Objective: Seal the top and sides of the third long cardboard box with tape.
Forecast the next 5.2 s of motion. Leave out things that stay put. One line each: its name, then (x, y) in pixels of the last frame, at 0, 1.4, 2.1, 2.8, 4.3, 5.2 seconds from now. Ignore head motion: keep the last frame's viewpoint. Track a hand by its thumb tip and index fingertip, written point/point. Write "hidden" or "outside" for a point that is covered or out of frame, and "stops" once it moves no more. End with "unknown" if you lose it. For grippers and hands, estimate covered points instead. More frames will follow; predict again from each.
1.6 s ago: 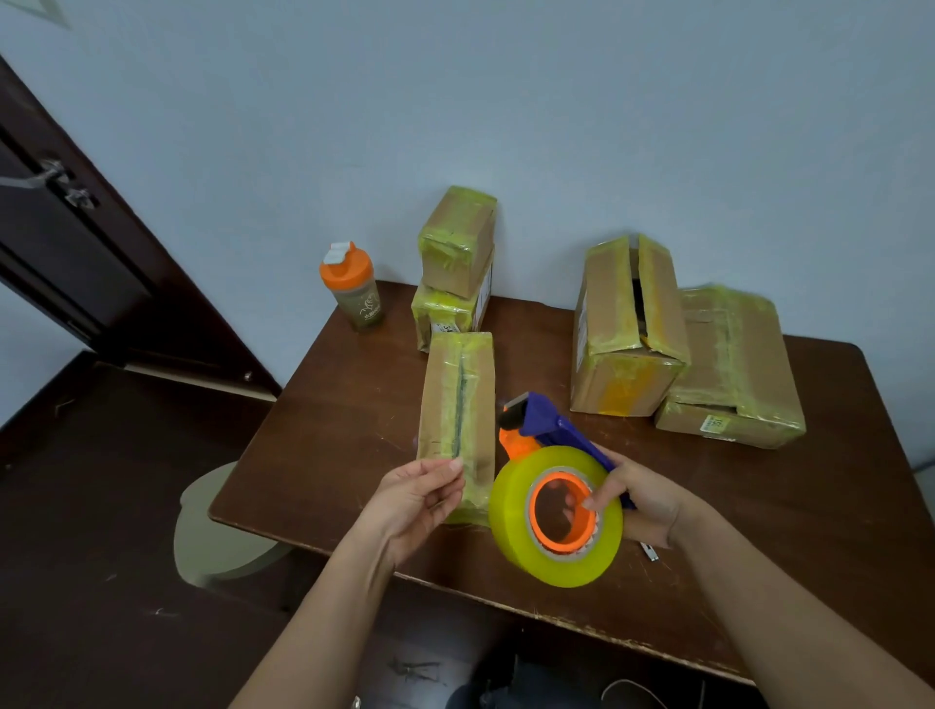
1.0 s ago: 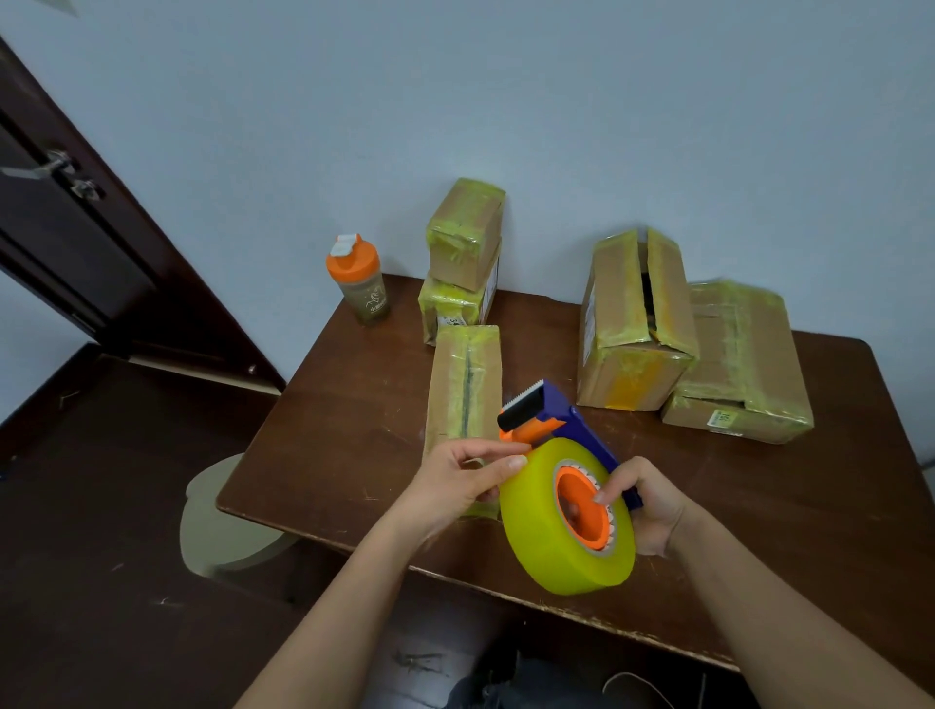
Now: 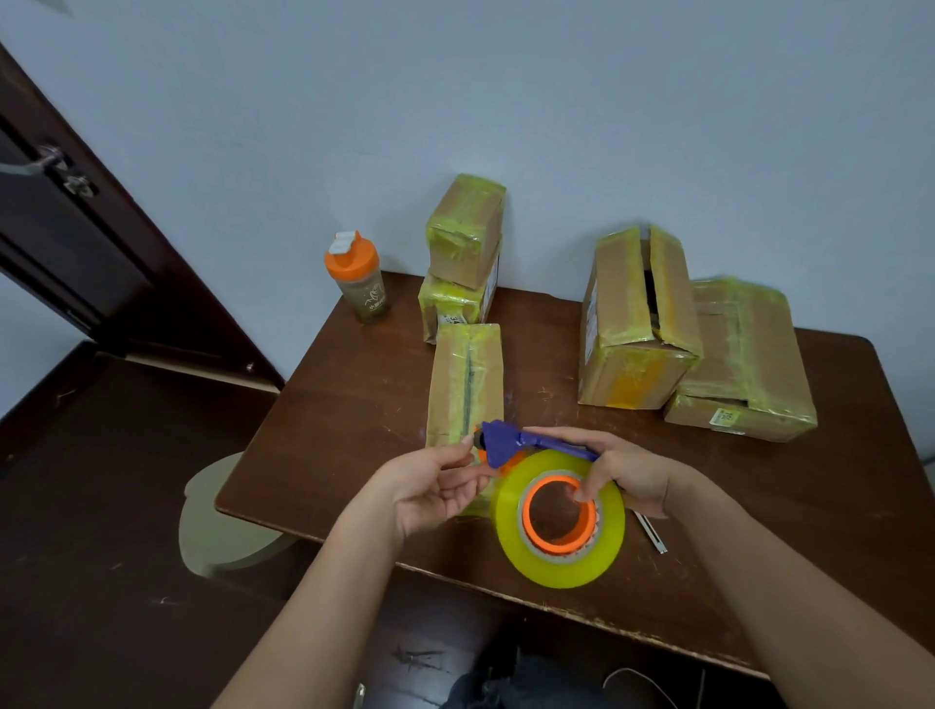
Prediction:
blue and orange tape dispenser with yellow tape roll: (552, 494) (560, 503) (526, 520) (520, 518) (517, 500) (515, 495)
left hand: (476, 448)/(479, 458) (477, 518)/(481, 487) (457, 511)/(458, 501) (444, 477)/(448, 483) (388, 469)/(398, 475) (392, 475)/(400, 484)
right hand: (576, 502)/(521, 439) (595, 526)/(543, 452) (548, 573)/(518, 472) (524, 561)/(507, 461) (524, 508)/(480, 435) (519, 501)/(477, 431)

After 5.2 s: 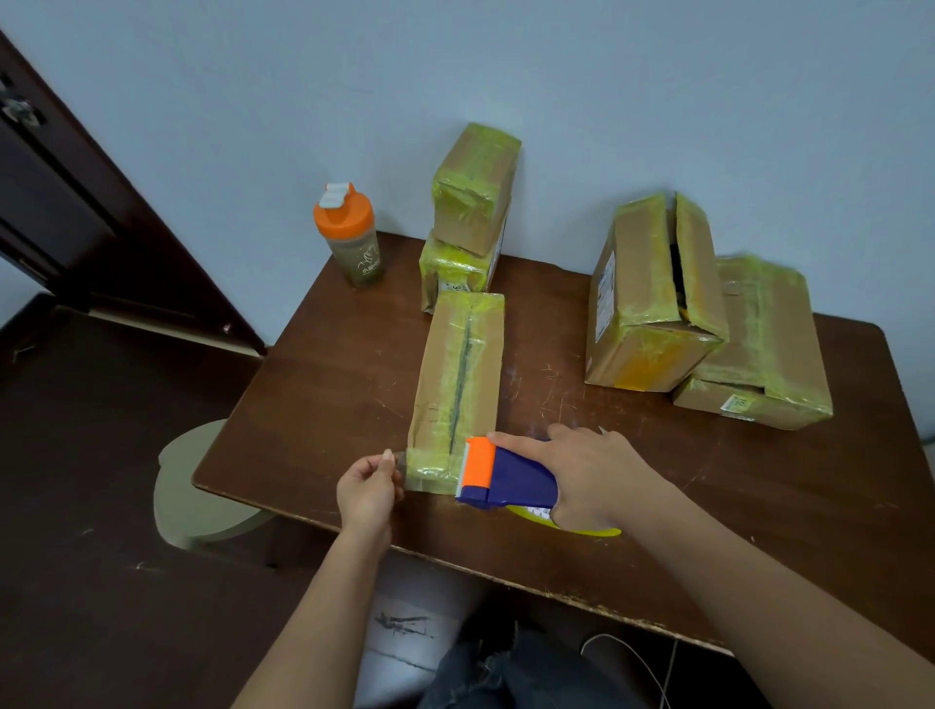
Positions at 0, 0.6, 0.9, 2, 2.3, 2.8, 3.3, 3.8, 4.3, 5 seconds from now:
blue and orange tape dispenser with yellow tape roll: (527, 484) (530, 482) (529, 481) (528, 480) (539, 484) (592, 494) (560, 502) (579, 510) (616, 505) (616, 505)
left hand: (389, 456)/(398, 465) (403, 450)/(403, 470) (397, 453)/(398, 446) (425, 447)/(405, 428) (422, 445)/(405, 429) (424, 445)/(406, 432) (431, 445)/(410, 431) (430, 443)/(410, 432) (429, 459)/(412, 466) (427, 462)/(419, 471)
right hand: (529, 490)/(487, 414) (526, 497)/(490, 416) (529, 498)/(490, 417) (535, 513)/(495, 423) (549, 520)/(503, 426) (598, 513)/(554, 431) (560, 480)/(524, 448) (579, 491)/(583, 485) (517, 455)/(515, 423) (507, 469)/(503, 455)

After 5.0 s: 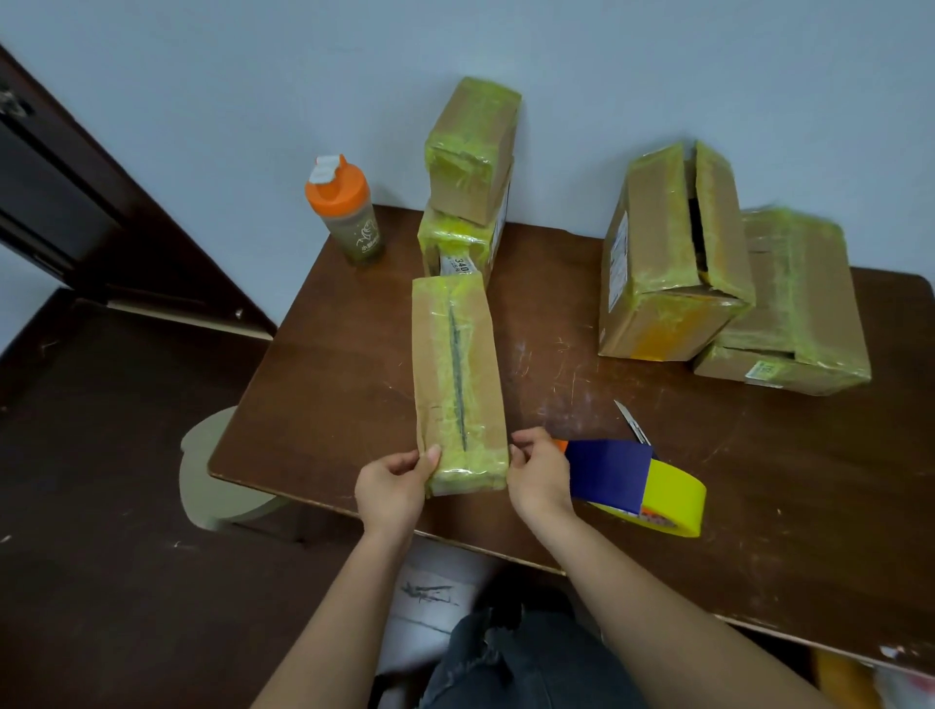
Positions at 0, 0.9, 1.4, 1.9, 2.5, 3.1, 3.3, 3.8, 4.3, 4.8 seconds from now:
left hand: (435, 446)/(428, 454) (447, 441)/(447, 460) (448, 484)/(442, 455) (455, 490)/(449, 457) (437, 492)/(448, 457) (430, 491)/(447, 457) (410, 493)/(449, 454) (433, 496)/(447, 458) (433, 494)/(444, 454) (439, 483)/(446, 460)
right hand: (518, 449)/(514, 435) (484, 434)/(486, 422) (475, 464)/(486, 401) (469, 493)/(466, 464) (482, 483)/(490, 473) (504, 480)/(488, 472) (528, 482)/(484, 459) (504, 485)/(484, 466) (512, 485)/(484, 461) (491, 484)/(475, 466)

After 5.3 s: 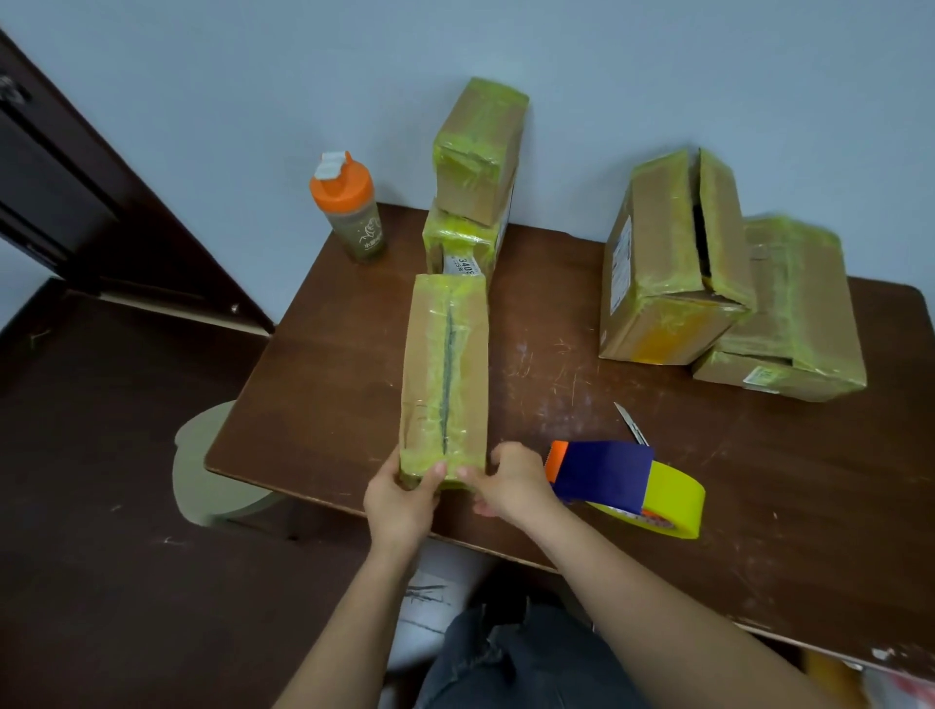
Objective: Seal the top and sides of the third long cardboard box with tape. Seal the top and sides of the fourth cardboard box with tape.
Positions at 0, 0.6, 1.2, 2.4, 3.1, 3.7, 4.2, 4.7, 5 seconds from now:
long narrow cardboard box: (446, 379) (526, 353) (529, 277) (536, 262) stops
large cardboard box with orange tape marks and side label: (675, 257) (675, 257) (675, 257) (699, 204) (411, 362) (395, 427) (420, 422) (434, 420) (437, 420)
left hand: (443, 460)/(428, 444) (472, 403)/(475, 390) (535, 340)/(524, 341) (668, 225)/(644, 224) (381, 346)/(372, 375) (362, 419)/(375, 387) (451, 436)/(443, 373) (465, 397)/(434, 374) (465, 397)/(428, 339)
right hand: (449, 470)/(481, 471) (533, 422)/(545, 439) (626, 286)/(611, 274) (794, 218)/(817, 191) (470, 343)/(477, 296) (481, 408)/(485, 368) (577, 504)/(579, 417) (604, 504)/(570, 441) (604, 493)/(576, 439)

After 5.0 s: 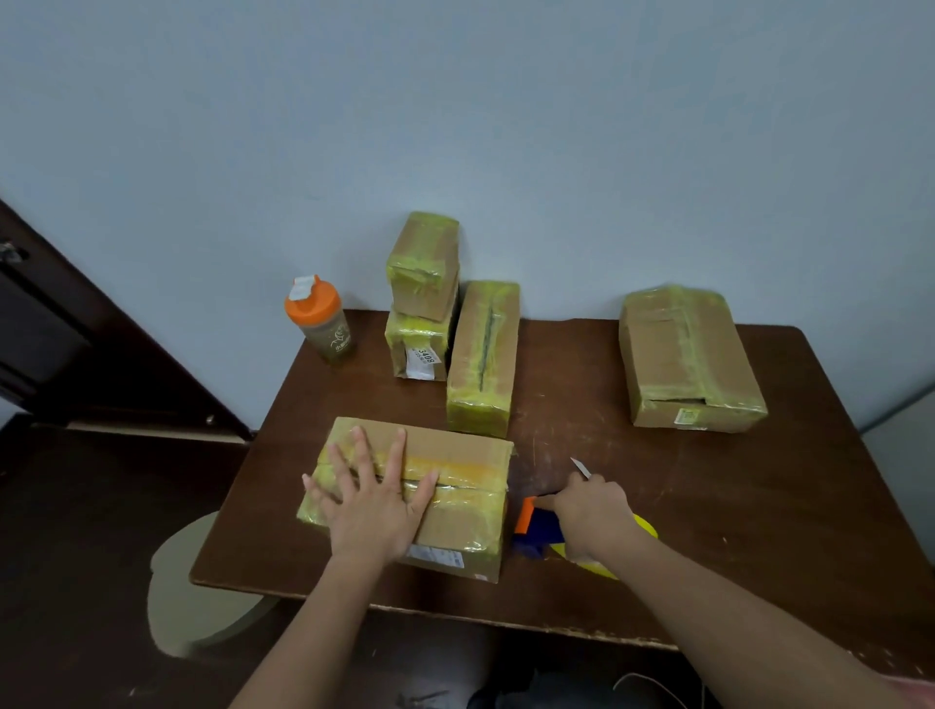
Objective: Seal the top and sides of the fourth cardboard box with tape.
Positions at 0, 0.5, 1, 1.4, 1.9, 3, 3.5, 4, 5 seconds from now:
blue and orange tape dispenser with yellow tape roll: (576, 534) (610, 453) (509, 424) (506, 425) (492, 430) (391, 436) (410, 469) (416, 482) (413, 489)
large cardboard box with orange tape marks and side label: (411, 494) (427, 498) (433, 512) (433, 512) (433, 512) (433, 512) (433, 512) (433, 512) (430, 520)
left hand: (431, 468)/(395, 423) (450, 471)/(413, 428) (412, 409)/(452, 427) (413, 410)/(431, 410) (407, 418)/(417, 407) (285, 418)/(283, 414) (303, 455)/(301, 449) (309, 466)/(308, 458) (343, 478)/(344, 475)
right hand: (567, 541)/(538, 494) (603, 435)/(555, 399) (516, 413)/(455, 356) (509, 415)/(450, 359) (499, 424)/(439, 365) (386, 422)/(327, 371) (409, 451)/(350, 411) (414, 468)/(359, 424) (409, 471)/(366, 434)

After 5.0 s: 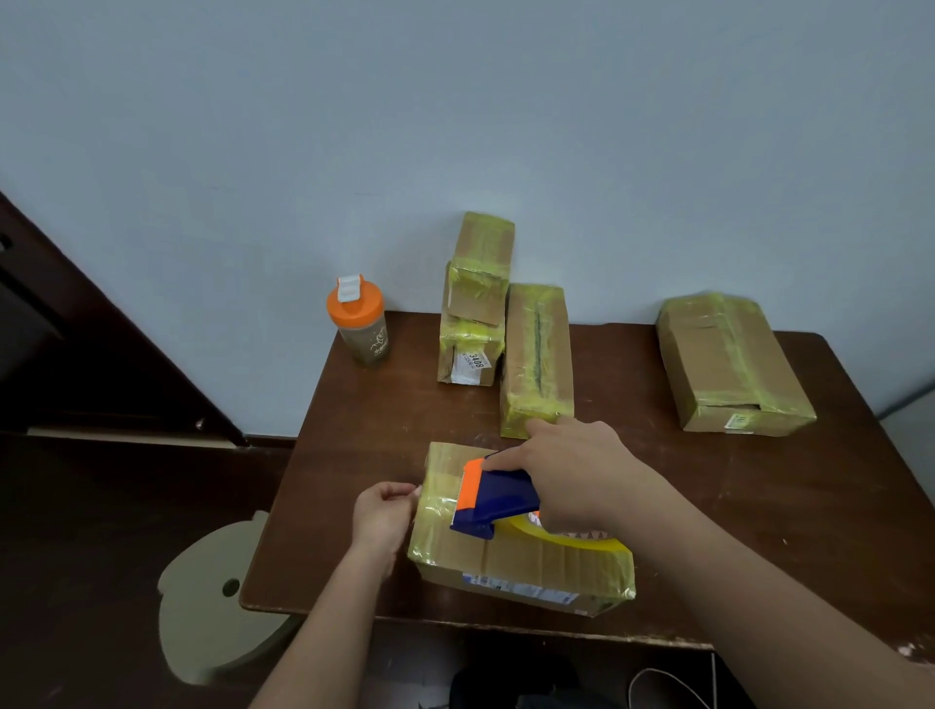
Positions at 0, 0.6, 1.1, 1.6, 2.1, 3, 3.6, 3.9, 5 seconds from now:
blue and orange tape dispenser with yellow tape roll: (529, 506) (522, 499) (494, 452) (494, 456) (499, 458) (545, 483) (539, 480) (534, 479) (563, 496)
large cardboard box with orange tape marks and side label: (522, 534) (525, 531) (487, 491) (490, 494) (488, 494) (492, 496) (494, 497) (489, 495) (483, 496)
left hand: (417, 492)/(417, 488) (466, 544)/(442, 456) (414, 467)/(410, 417) (417, 467)/(415, 419) (415, 463)/(407, 414) (417, 462)/(407, 405) (428, 471)/(439, 417) (445, 483)/(456, 428) (479, 518)/(465, 435)
right hand: (528, 487)/(474, 448) (524, 487)/(475, 452) (488, 461)/(454, 391) (494, 469)/(450, 411) (501, 472)/(456, 411) (549, 494)/(504, 434) (540, 490)/(500, 440) (536, 480)/(495, 438) (570, 509)/(517, 447)

